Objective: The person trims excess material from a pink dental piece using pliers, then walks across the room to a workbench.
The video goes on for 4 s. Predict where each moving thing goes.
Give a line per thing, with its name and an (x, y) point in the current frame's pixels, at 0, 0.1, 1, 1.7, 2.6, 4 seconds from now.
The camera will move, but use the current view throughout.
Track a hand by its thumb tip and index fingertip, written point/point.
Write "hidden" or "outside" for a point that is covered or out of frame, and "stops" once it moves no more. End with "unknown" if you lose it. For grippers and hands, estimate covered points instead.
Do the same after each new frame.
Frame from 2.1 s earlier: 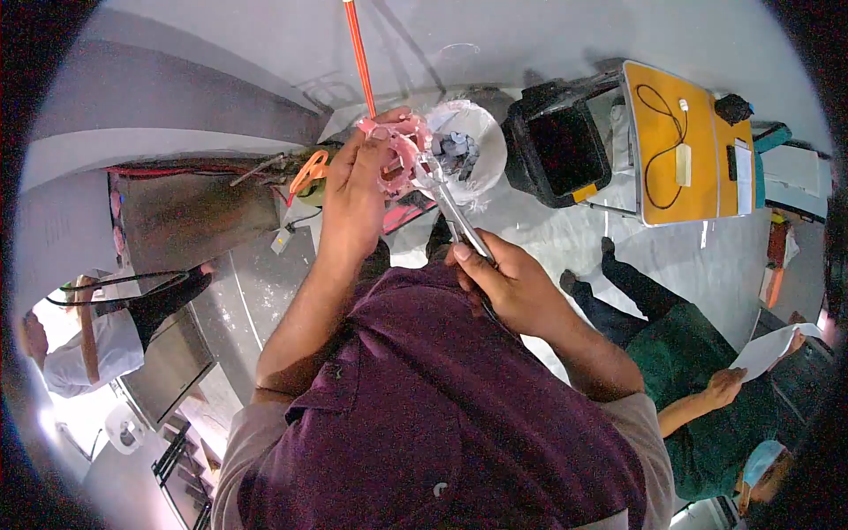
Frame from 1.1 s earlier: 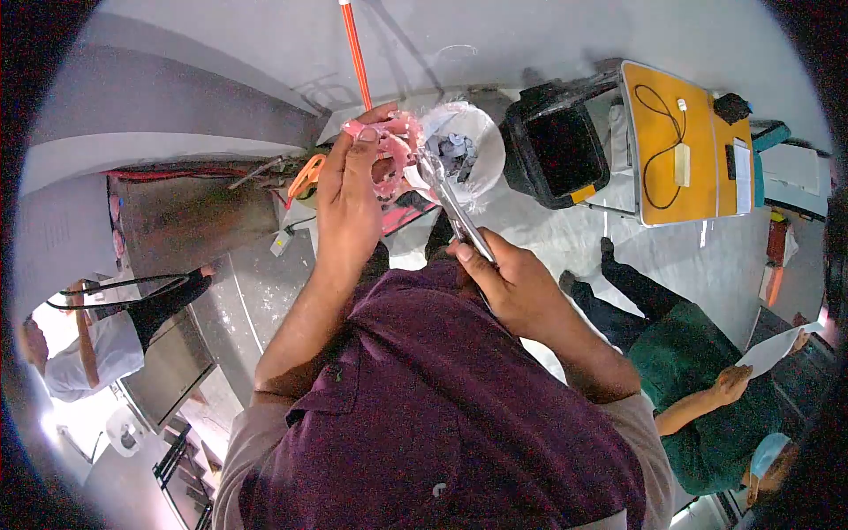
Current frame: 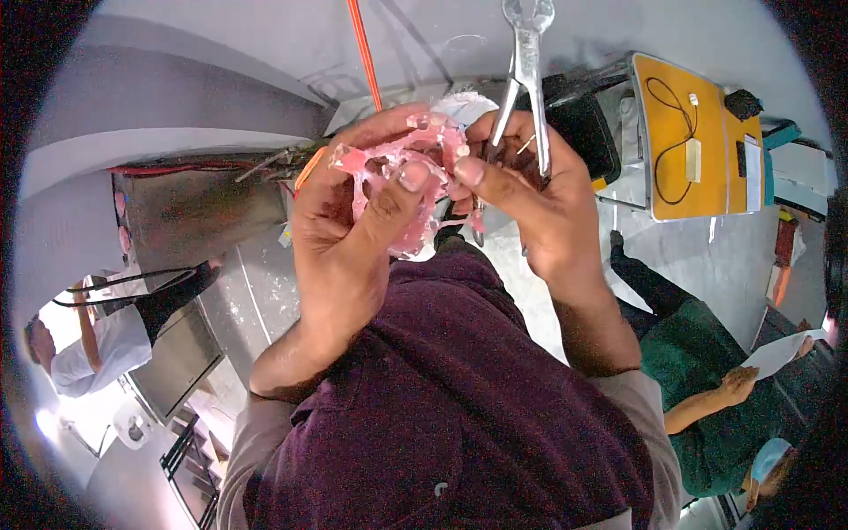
pink dental piece: (404, 179) (401, 178) (423, 183) (434, 149) (393, 127) (465, 201)
metal pliers: (525, 82) (526, 78) (550, 88) (575, 114) (483, 220) (588, 115)
left hand: (411, 162)/(411, 113) (404, 159)/(410, 112) (417, 166)/(417, 109) (396, 164)/(371, 115) (396, 147)/(385, 113) (447, 329)/(312, 145)
right hand: (470, 161)/(471, 138) (470, 159)/(468, 138) (483, 165)/(485, 140) (502, 176)/(509, 133) (506, 269)/(457, 251) (556, 177)/(527, 130)

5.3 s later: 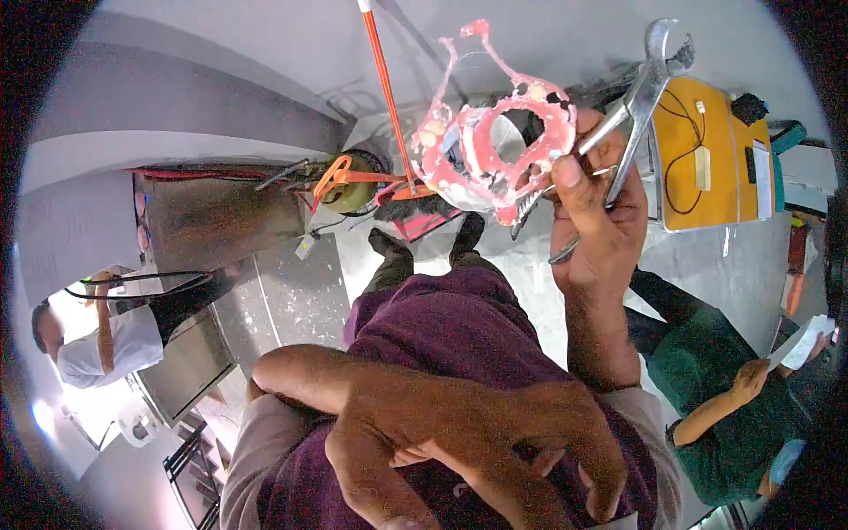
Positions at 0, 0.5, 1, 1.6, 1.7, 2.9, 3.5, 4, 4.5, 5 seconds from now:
pink dental piece: (497, 146) (499, 143) (482, 141) (433, 105) (429, 102) (426, 126) (436, 139) (428, 134) (432, 126) (390, 116)
metal pliers: (629, 119) (630, 118) (601, 122) (569, 155) (548, 179) (515, 207) (508, 189) (500, 183) (496, 195) (543, 178)
left hand: (388, 529)/outside (377, 495)/(491, 495) (420, 163)/(427, 135) (389, 158)/(391, 125) (382, 159)/(383, 124) (384, 173)/(392, 131) (398, 157)/(425, 147) (408, 158)/(425, 139) (437, 156)/(435, 152) (378, 147)/(352, 126)
right hand: (568, 159)/(570, 113) (569, 158)/(574, 118) (543, 165)/(537, 123) (562, 185)/(525, 151) (558, 213)/(529, 176) (533, 246)/(522, 195) (513, 215)/(518, 159) (506, 208)/(511, 153) (493, 216)/(496, 173) (550, 220)/(518, 189)

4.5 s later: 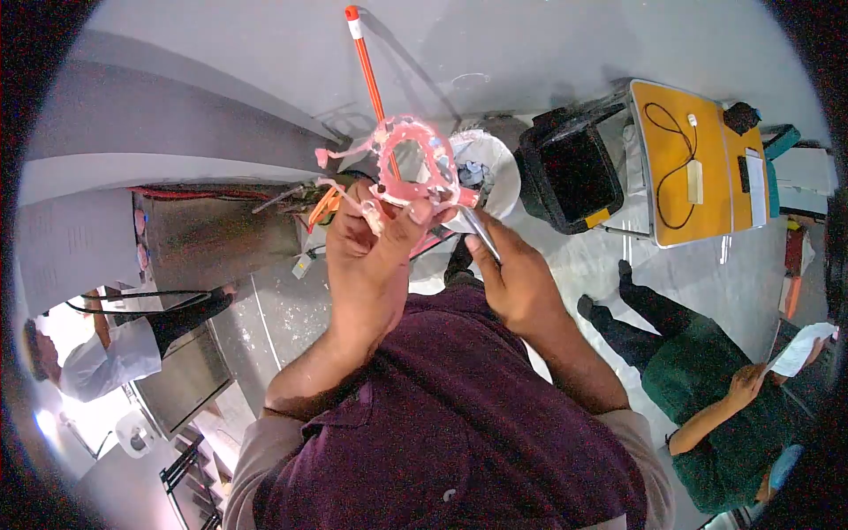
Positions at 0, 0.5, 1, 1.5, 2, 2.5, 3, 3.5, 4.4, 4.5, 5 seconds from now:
pink dental piece: (408, 168) (370, 159) (402, 187) (408, 184) (404, 196) (401, 202) (361, 214) (370, 262) (399, 235) (390, 249) (399, 269)
metal pliers: (477, 225) (519, 211) (473, 244) (465, 255) (460, 263) (470, 263) (501, 279) (468, 235) (516, 239) (529, 249) (480, 252)
left hand: (412, 197)/(411, 193) (359, 190)/(337, 168) (407, 221)/(385, 198) (400, 234)/(382, 204) (398, 238)/(380, 213) (394, 239)/(384, 214) (334, 180)/(351, 163) (338, 250)/(377, 191) (376, 227)/(376, 182) (369, 234)/(369, 178) (381, 236)/(400, 197)
right hand: (474, 246)/(477, 204) (524, 252)/(495, 221) (496, 294)/(476, 249) (503, 301)/(494, 251) (500, 312)/(497, 270) (497, 306)/(492, 308) (517, 322)/(496, 319) (493, 253)/(476, 202) (559, 287)/(555, 252) (571, 297)/(560, 258) (513, 295)/(502, 248)

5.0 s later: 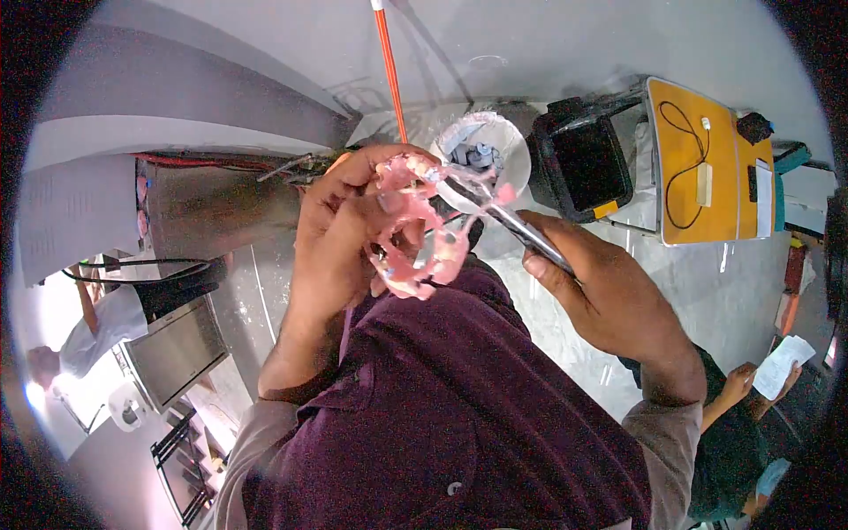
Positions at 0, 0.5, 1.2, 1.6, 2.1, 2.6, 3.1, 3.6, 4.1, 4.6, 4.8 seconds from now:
pink dental piece: (417, 225) (426, 216) (426, 214) (425, 214) (409, 219) (415, 228) (416, 219) (422, 212) (430, 210) stops
left hand: (402, 188)/(423, 152) (411, 191)/(414, 152) (407, 191)/(412, 148) (404, 207)/(421, 148) (402, 191)/(418, 147) (402, 210)/(420, 155) (398, 212)/(420, 146) (406, 177)/(427, 155) (419, 187)/(427, 151) (416, 170)/(423, 144) (416, 189)/(423, 143)
right hand: (534, 263)/(523, 215) (520, 255)/(511, 210) (522, 247)/(514, 205) (522, 247)/(522, 209) (524, 245)/(527, 207) (521, 251)/(521, 214) (512, 259)/(523, 233) (503, 256)/(512, 234) (505, 248)/(516, 221) stops

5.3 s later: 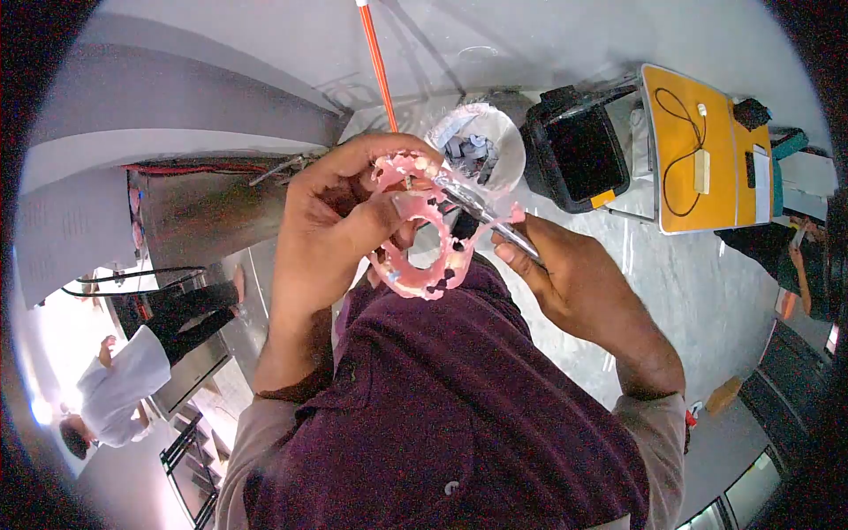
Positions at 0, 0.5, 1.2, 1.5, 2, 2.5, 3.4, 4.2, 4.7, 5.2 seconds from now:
pink dental piece: (420, 223) (404, 254) (410, 256) (413, 256) (423, 259) (427, 250) (414, 254) (413, 222) (311, 172) (215, 309)
metal pliers: (490, 217) (503, 234) (506, 232) (505, 230) (507, 230) (494, 243) (508, 233) (503, 235) (526, 204) (566, 299)
left hand: (405, 194)/(420, 151) (384, 238)/(423, 179) (418, 230)/(428, 194) (423, 219)/(433, 192) (434, 213)/(439, 194) (422, 202)/(431, 187) (431, 220)/(433, 199) (429, 203)/(428, 181) (282, 182)/(292, 144) (214, 334)/(199, 298)
right hand: (504, 251)/(511, 227) (530, 253)/(525, 208) (549, 247)/(524, 194) (543, 248)/(524, 201) (536, 253)/(535, 210) (507, 276)/(524, 250) (545, 246)/(549, 223) (528, 266)/(522, 236) (527, 217)/(536, 218) (550, 310)/(549, 309)

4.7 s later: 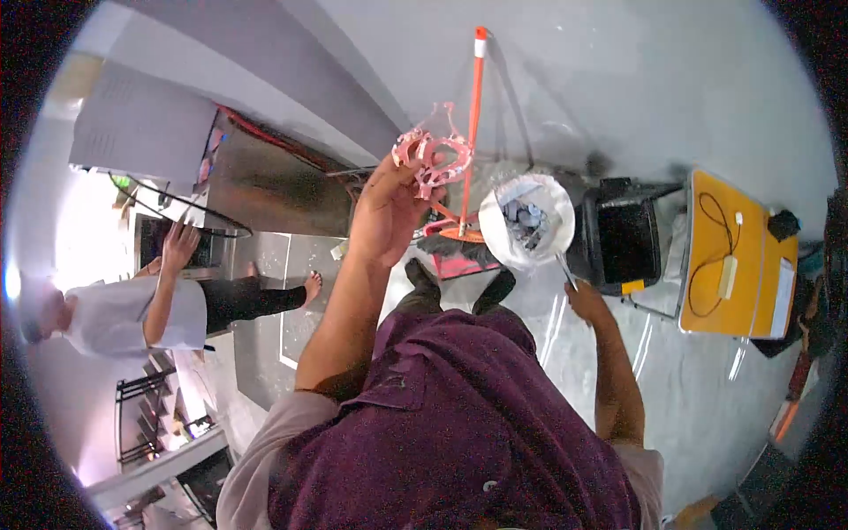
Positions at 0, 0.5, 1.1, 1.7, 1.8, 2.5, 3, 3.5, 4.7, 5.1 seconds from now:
pink dental piece: (433, 159) (306, 228) (244, 395) outside outside outside hidden hidden hidden hidden
metal pliers: (567, 270) (576, 375) (524, 411) (535, 474) (542, 482) outside outside hidden hidden hidden
left hand: (412, 155)/(423, 134) (291, 250)/(293, 214) (272, 396)/(206, 382) outside outside unknown
right hand: (565, 281)/(572, 286) (558, 381)/(557, 381) (511, 418)/(512, 413) (526, 481)/(528, 477) (536, 492)/(536, 488) outside outside unknown

